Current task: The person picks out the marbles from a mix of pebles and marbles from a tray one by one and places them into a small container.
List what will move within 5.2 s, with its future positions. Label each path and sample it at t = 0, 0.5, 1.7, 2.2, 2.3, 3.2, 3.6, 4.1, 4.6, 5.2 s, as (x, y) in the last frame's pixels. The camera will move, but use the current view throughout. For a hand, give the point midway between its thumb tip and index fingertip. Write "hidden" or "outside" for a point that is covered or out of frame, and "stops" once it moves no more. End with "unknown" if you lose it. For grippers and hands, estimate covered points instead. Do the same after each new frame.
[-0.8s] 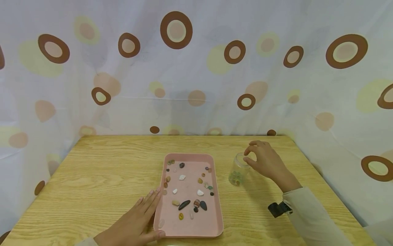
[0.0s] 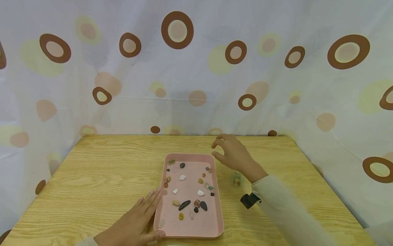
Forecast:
greenish glass marble: (173, 161) (173, 161) (173, 161) (171, 162) (171, 162) (172, 162) (184, 158) (225, 154) (247, 157) hidden
right hand: (216, 151) (191, 157) (175, 162) (175, 161) (175, 161) (178, 163) (188, 158) (228, 154) (250, 158) (249, 160)

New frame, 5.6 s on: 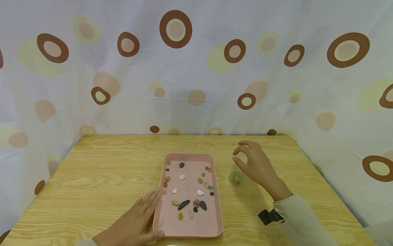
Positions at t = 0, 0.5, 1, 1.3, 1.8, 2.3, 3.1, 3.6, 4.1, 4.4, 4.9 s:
yellowish glass marble: (169, 163) (169, 163) (169, 163) (169, 163) (169, 163) (169, 163) (169, 164) (169, 164) (172, 163) (180, 158) (219, 150)
right hand: (236, 157) (215, 155) (192, 154) (183, 156) (176, 160) (175, 161) (174, 164) (174, 164) (177, 162) (185, 158) (223, 151)

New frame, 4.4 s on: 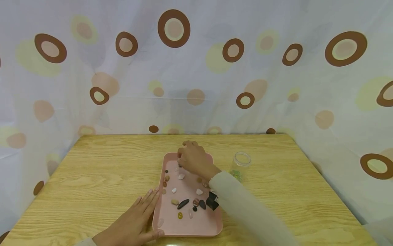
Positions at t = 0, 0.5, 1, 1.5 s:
yellowish glass marble: (179, 158) (218, 149) (242, 157) (243, 158)
right hand: (184, 157) (222, 151) (245, 157) (246, 159)

